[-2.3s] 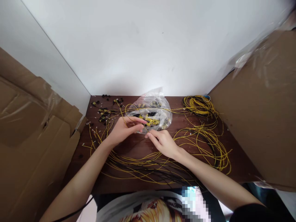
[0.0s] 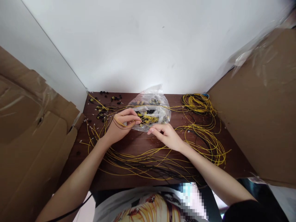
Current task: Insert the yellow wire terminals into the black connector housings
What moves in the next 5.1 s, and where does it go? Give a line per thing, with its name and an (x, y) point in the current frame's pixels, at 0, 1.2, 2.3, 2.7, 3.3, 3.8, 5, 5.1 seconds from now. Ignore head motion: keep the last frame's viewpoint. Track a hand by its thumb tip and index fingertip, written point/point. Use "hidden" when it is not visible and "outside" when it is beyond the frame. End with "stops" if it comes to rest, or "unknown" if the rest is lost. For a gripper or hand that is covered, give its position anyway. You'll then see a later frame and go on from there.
yellow and black wire pair: (123, 126) (112, 112) (111, 114) (113, 115) (122, 124) (124, 125) stops
left hand: (141, 121)/(143, 123) (122, 106)/(124, 106) (125, 108)/(126, 107) (127, 110)/(129, 109) (135, 120)/(136, 120) (137, 122)/(138, 123) stops
right hand: (150, 130)/(148, 136) (155, 130)/(160, 134) (151, 134)/(153, 136) (147, 142)/(144, 141) (159, 117)/(155, 116) (162, 116)/(162, 112) (166, 122)/(167, 116) (167, 121)/(170, 118)

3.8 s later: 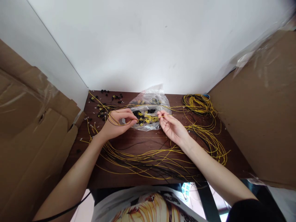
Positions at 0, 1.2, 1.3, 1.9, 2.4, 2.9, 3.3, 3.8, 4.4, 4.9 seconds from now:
yellow and black wire pair: (125, 124) (125, 124) (125, 124) (126, 125) (152, 141) (170, 148) (170, 150) (174, 145) stops
left hand: (138, 121)/(139, 122) (138, 121)/(138, 123) (138, 121)/(138, 123) (138, 122)/(138, 123) (134, 116)/(136, 111) (118, 112)/(124, 107) (124, 107)/(127, 118) (152, 121)/(154, 120) (152, 120)/(151, 120) (150, 120)/(150, 119)
right hand: (162, 116)/(163, 112) (166, 121)/(167, 115) (167, 121)/(170, 118) (168, 112)/(167, 111) (163, 115)/(159, 114) (173, 109)/(172, 110) (168, 111)/(163, 112) (154, 124)/(149, 126) (155, 122)/(153, 124) (157, 119)/(156, 122)

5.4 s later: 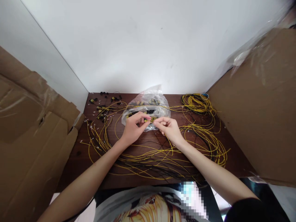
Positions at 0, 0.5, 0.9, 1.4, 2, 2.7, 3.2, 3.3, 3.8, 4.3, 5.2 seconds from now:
left hand: (150, 122)/(151, 120) (150, 122)/(154, 121) (148, 121)/(151, 117) (152, 124)/(151, 115) (152, 123)/(150, 112) (151, 122)/(149, 113) (151, 123)/(151, 116) (152, 123)/(152, 119) (152, 123)/(153, 122) stops

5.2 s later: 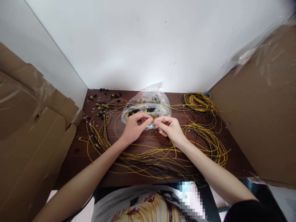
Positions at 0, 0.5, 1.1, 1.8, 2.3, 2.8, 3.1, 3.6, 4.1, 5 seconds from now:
yellow and black wire pair: (174, 147) (174, 147) (172, 147) (169, 148) (169, 148) (168, 148) (171, 148) stops

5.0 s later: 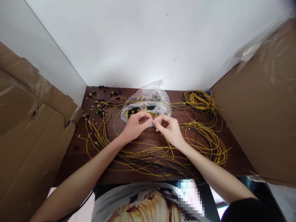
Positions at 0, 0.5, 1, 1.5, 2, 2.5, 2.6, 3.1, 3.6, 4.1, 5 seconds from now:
small black connector housing: hidden hidden hidden hidden hidden (143, 119) (143, 119) (150, 116) (152, 119) stops
left hand: (153, 120)/(152, 122) (153, 119)/(153, 121) (152, 120)/(152, 122) (143, 112)/(146, 112) (143, 117)/(145, 116) (143, 120)/(144, 119) (143, 120)/(144, 119) (147, 117)/(150, 116) (150, 119)/(154, 119) (151, 121)/(154, 119) (153, 121)/(154, 118)
right hand: (154, 122)/(154, 124) (154, 121)/(154, 124) (153, 121)/(153, 123) (155, 120)/(156, 123) (155, 120)/(156, 122) (154, 121)/(155, 123) (154, 121)/(155, 123) (154, 121)/(155, 124) (154, 122)/(155, 125) (153, 122)/(155, 123) (154, 120)/(157, 118)

